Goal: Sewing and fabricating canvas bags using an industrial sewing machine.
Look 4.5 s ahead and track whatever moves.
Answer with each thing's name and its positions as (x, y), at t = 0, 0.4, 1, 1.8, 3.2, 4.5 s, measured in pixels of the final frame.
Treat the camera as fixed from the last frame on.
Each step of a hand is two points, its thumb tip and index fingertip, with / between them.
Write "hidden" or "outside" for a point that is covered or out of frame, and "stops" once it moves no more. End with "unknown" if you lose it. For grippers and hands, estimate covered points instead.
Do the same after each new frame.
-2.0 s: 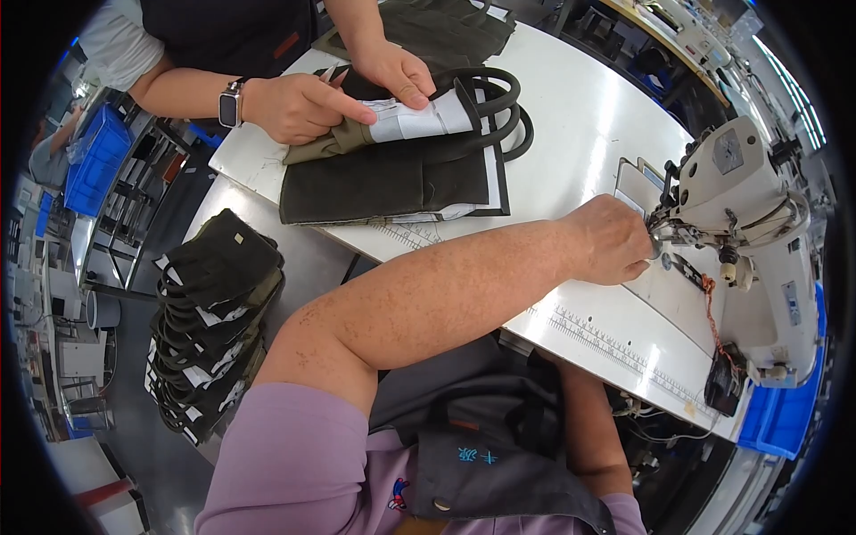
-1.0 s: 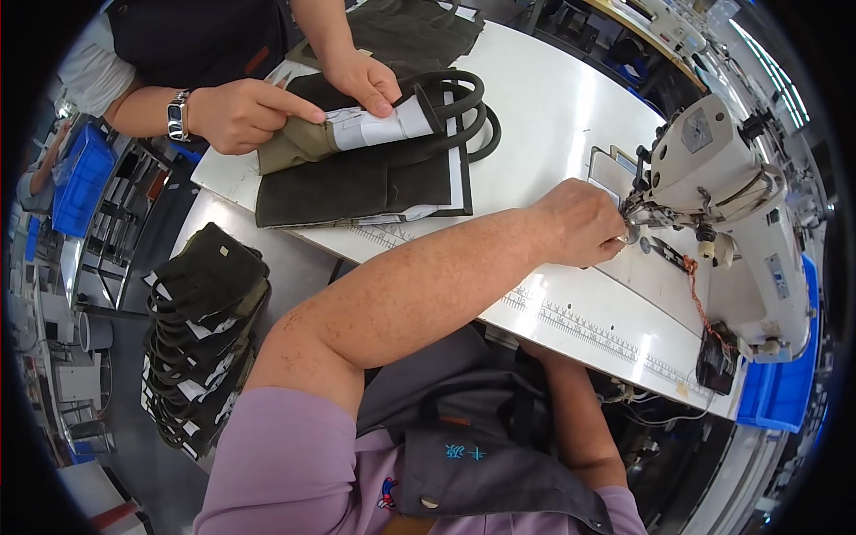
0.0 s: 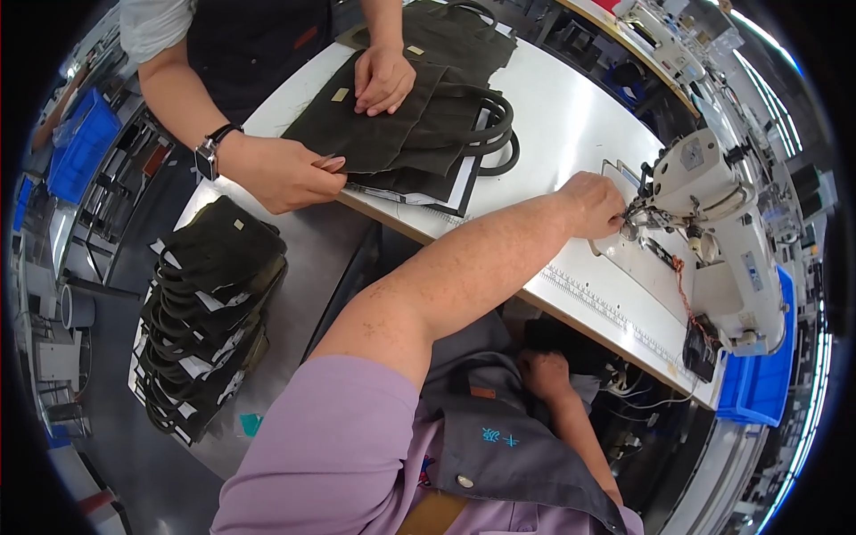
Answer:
left hand: (615, 222)/(603, 219) (616, 230)/(607, 228) (608, 240)/(597, 233) (599, 231)/(602, 188) (573, 185)/(569, 152) unknown
right hand: (518, 361)/(522, 362) (509, 351)/(512, 344) (509, 365)/(510, 357) (522, 373)/(522, 364) (677, 241)/(673, 263) (672, 234)/(671, 264)

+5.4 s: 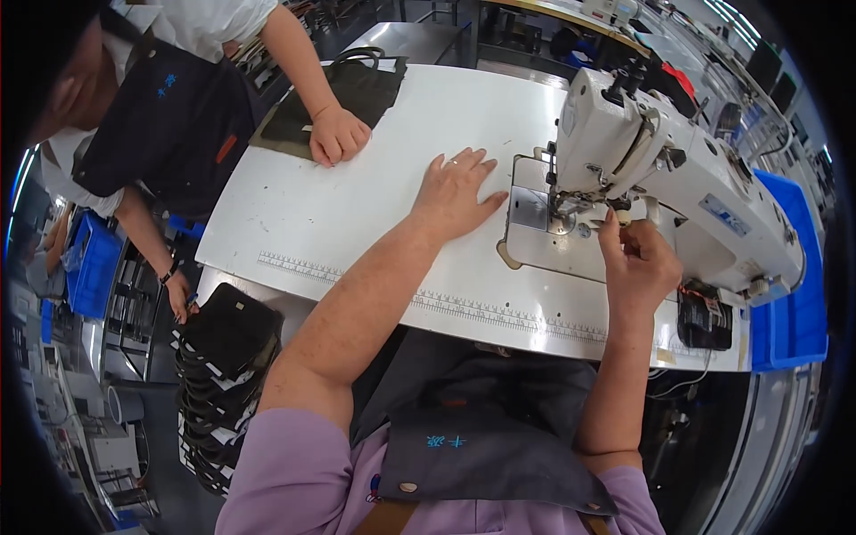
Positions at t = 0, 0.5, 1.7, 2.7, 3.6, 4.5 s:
dark olive canvas bag panel with handle and gold label: (334, 104) (334, 104) (316, 109) (360, 239) (218, 112) (322, 125)
dark olive canvas bag panel with handle and lining: hidden hidden hidden (416, 322) (387, 261) (415, 271)
left hand: (499, 194)/(489, 162) (503, 194)/(491, 160) (373, 90)/(359, 92) (470, 225)/(450, 229) (223, 8)/(208, 13) (353, 256)/(315, 217)
right hand: (607, 216)/(622, 242) (552, 253)/(574, 277) (513, 288)/(539, 299) (485, 285)/(494, 253) (450, 270)/(451, 241) (482, 291)/(487, 260)

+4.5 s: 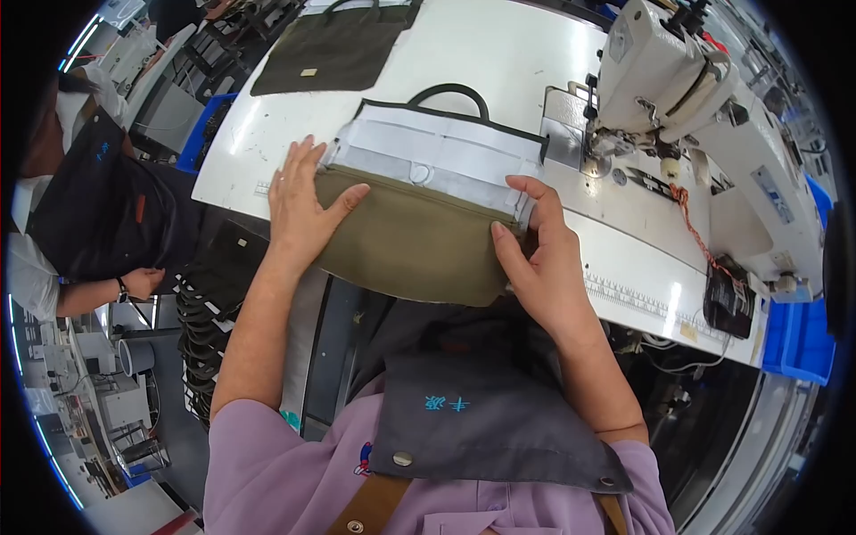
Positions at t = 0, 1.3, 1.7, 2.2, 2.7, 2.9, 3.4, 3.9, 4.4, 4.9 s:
dark olive canvas bag panel with handle and lining: (428, 203) (403, 165) (437, 216) (455, 215) (459, 211) (461, 206) (464, 205) (462, 206) (463, 206) (474, 202)
black thread snips on an orange cord: (647, 182) (647, 182) (647, 182) (641, 179) (624, 195) (602, 190) (592, 193) (587, 193) (586, 195) (590, 189)
left hand: (359, 186)/(319, 145) (477, 221)/(477, 186) (520, 230)/(522, 205) (547, 221)/(549, 203) (550, 208)/(540, 198) (548, 193)/(540, 184) (548, 187)/(540, 179) (546, 186)/(540, 181) (549, 184)/(545, 178) (545, 197)/(558, 181)
right hand: (503, 230)/(510, 196) (534, 269)/(545, 243) (591, 279)/(599, 261) (647, 201)/(650, 183) (625, 204)/(623, 189) (598, 195)/(597, 177) (587, 198)/(584, 186) (588, 199)/(586, 191) stops

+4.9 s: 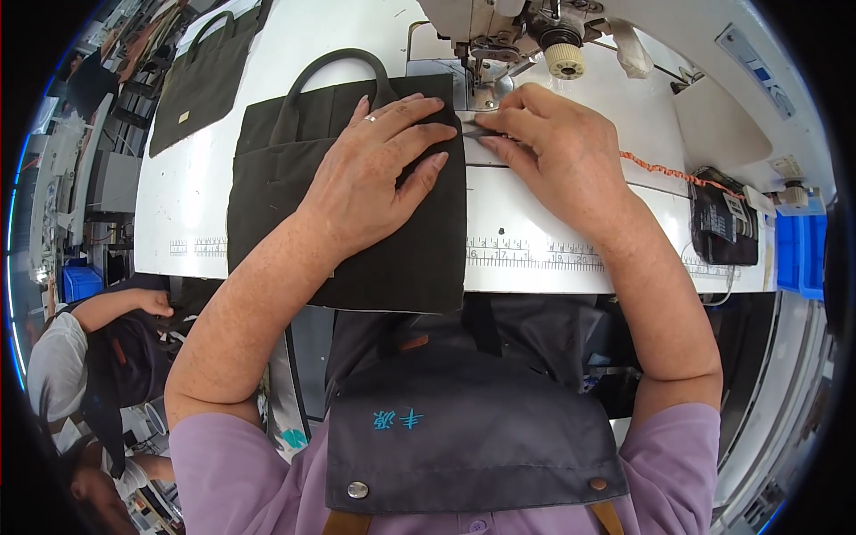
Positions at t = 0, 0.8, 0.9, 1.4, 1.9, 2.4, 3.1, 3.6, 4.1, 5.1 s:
dark olive canvas bag panel with handle and lining: (348, 194) (359, 149) (358, 144) (358, 140) (362, 135) (360, 133) (354, 140) (359, 127) (355, 138) (360, 144)
black thread snips on an orange cord: (490, 128) (504, 133) (502, 135) (500, 128) (579, 76) (590, 46) (580, 71) (549, 94) (534, 89) (534, 89)
left hand: (435, 156)/(448, 131) (451, 110)/(459, 88) (451, 106)/(459, 85) (452, 101)/(457, 80) (463, 113)/(460, 78) (459, 113)/(459, 76) (458, 125)/(461, 85) (455, 111)/(458, 75) (443, 105)/(442, 72) (467, 242)/(454, 152)
right hand: (492, 142)/(497, 128) (506, 133)/(484, 102) (504, 132)/(485, 99) (502, 126)/(486, 92) (545, 60)/(540, 61) (560, 31)/(535, 50) (543, 46)/(530, 73) (528, 91)/(543, 85) (667, 205)/(692, 201) (537, 153)/(546, 131)

